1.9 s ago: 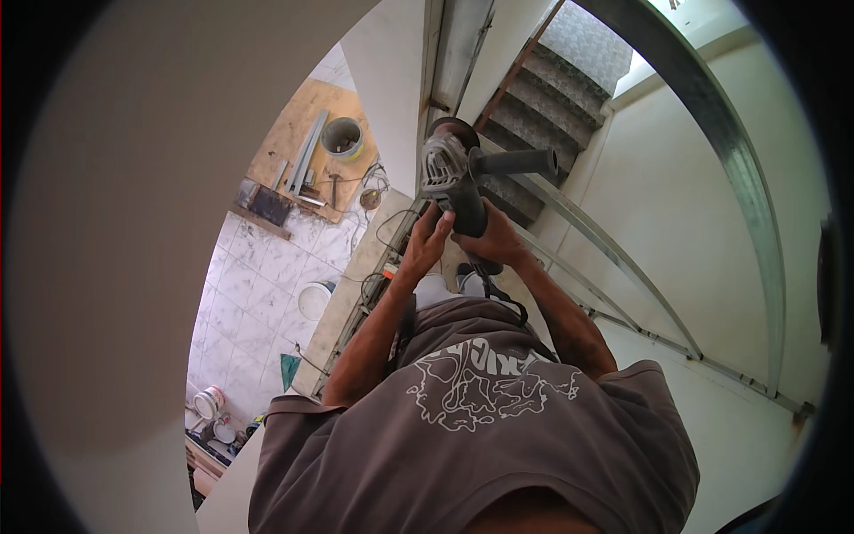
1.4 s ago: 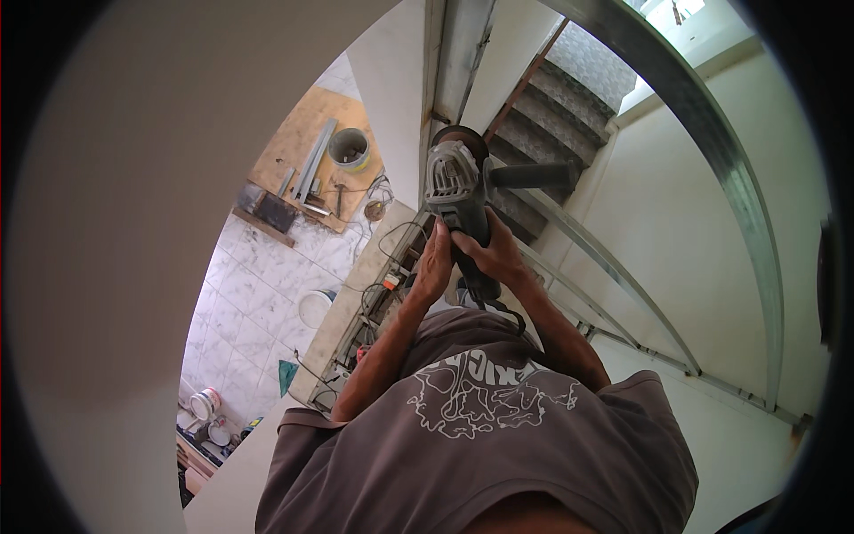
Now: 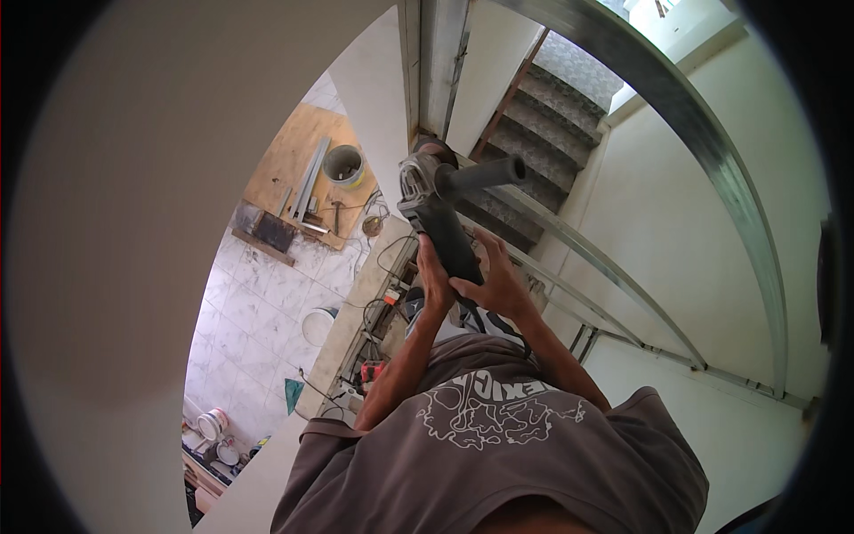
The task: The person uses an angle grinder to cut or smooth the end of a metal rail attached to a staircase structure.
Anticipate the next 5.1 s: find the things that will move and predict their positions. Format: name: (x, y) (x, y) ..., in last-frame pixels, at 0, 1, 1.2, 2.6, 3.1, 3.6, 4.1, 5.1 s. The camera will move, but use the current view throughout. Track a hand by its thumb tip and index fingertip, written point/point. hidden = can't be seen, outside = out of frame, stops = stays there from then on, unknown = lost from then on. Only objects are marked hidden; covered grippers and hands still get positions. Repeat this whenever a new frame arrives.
dark gray angle grinder: (434, 214) (439, 202) (445, 201) (449, 207) (451, 206) (454, 207) (444, 209) (438, 186)
left hand: (418, 236)/(449, 230) (421, 217)/(455, 215) (422, 213)/(454, 212) (455, 220)/(456, 214) (426, 217)/(467, 221) (431, 218)/(462, 216) (470, 221)/(461, 215) (458, 187)/(448, 185)
right hand: (454, 276)/(474, 226) (450, 277)/(463, 231) (448, 279)/(465, 229) (444, 269)/(458, 237) (449, 279)/(459, 238) (454, 278)/(459, 254) (454, 272)/(465, 243) (450, 238)/(465, 215)

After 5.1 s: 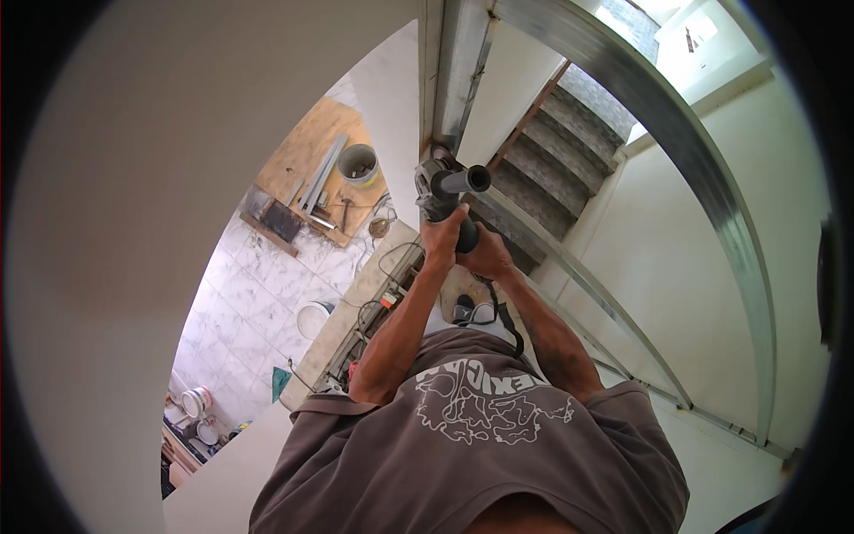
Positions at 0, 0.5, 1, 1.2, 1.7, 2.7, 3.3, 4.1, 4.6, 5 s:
dark gray angle grinder: (444, 198) (446, 197) (448, 198) (447, 195) (453, 199) (458, 203) (465, 203) (461, 196) (463, 200) (463, 204)
left hand: (464, 202)/(454, 198) (468, 201)/(459, 198) (469, 203)/(459, 199) (468, 200)/(460, 197) (472, 206)/(466, 203) (479, 208)/(472, 205) (485, 206)/(480, 205) (482, 199)/(474, 197) (485, 202)/(478, 200) (484, 205)/(479, 204)
right hand: (450, 251)/(468, 229) (454, 250)/(471, 228) (452, 252)/(470, 230) (452, 250)/(471, 229) (453, 254)/(474, 233) (460, 256)/(480, 233) (472, 255)/(488, 229) (472, 248)/(486, 221) (473, 251)/(489, 226) (472, 256)/(487, 228)

